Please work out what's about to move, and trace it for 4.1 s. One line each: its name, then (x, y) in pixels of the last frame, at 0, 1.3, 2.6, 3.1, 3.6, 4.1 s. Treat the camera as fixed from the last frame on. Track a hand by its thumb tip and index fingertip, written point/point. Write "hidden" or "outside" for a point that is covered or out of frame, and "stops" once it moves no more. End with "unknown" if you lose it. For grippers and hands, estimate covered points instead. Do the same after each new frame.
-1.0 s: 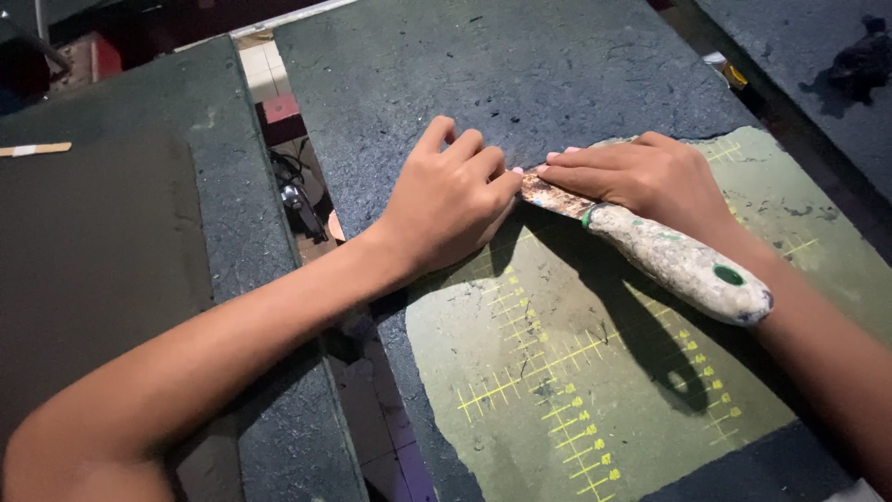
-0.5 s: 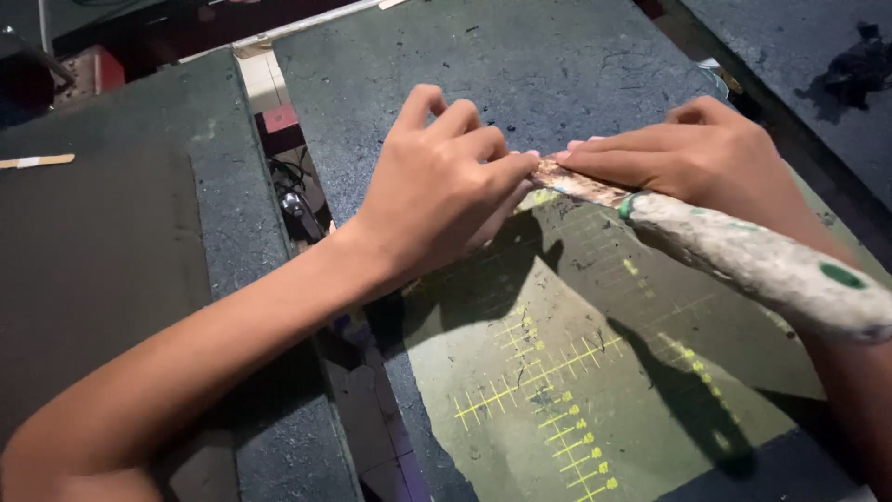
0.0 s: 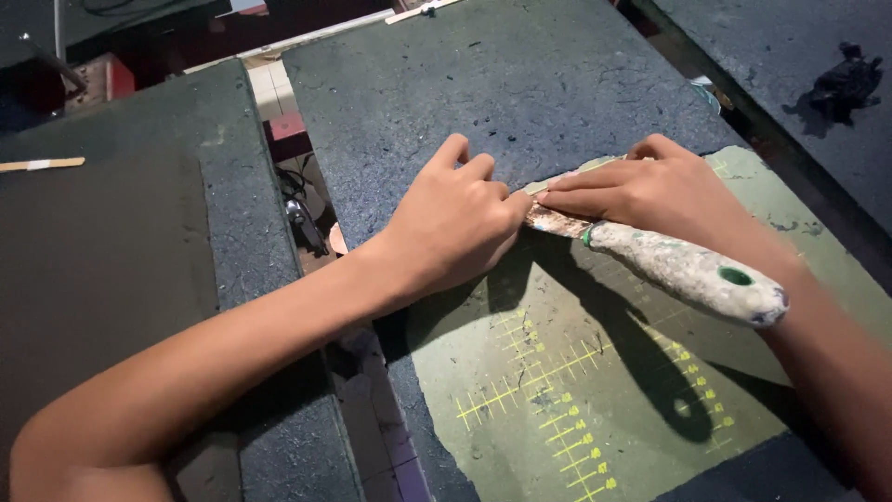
putty knife with paint-crusted white and green handle: (652, 258) (612, 215) (648, 208) (645, 224) (647, 219) (654, 230)
left hand: (515, 207)/(491, 221) (496, 174)/(477, 196) (508, 190)/(487, 210) (522, 210)/(494, 213) (495, 183)/(543, 154) (460, 156)/(500, 145)
right hand: (581, 220)/(540, 202) (557, 203)/(538, 187) (603, 201)/(544, 187) (592, 205)/(551, 198) (600, 195)/(569, 177) (598, 208)/(560, 183)

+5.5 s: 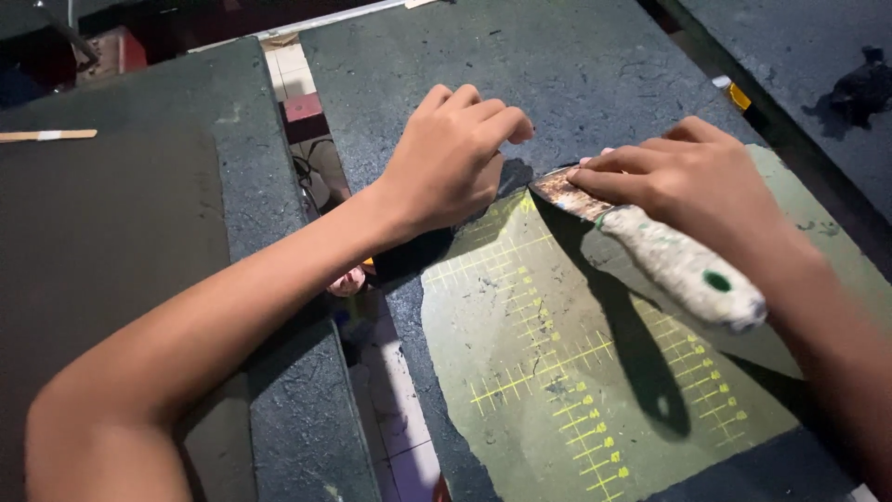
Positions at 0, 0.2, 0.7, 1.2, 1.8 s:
putty knife with paint-crusted white and green handle: (648, 244) (644, 245) (676, 230) (675, 222) (674, 217)
left hand: (481, 148)/(517, 138) (481, 148)/(515, 140) (560, 219)/(544, 179) (540, 190)/(517, 196) (540, 184)/(518, 192)
right hand: (614, 188)/(579, 178) (610, 179)/(575, 183) (593, 222)/(570, 187) (589, 208)/(568, 176) (586, 190)/(568, 177)

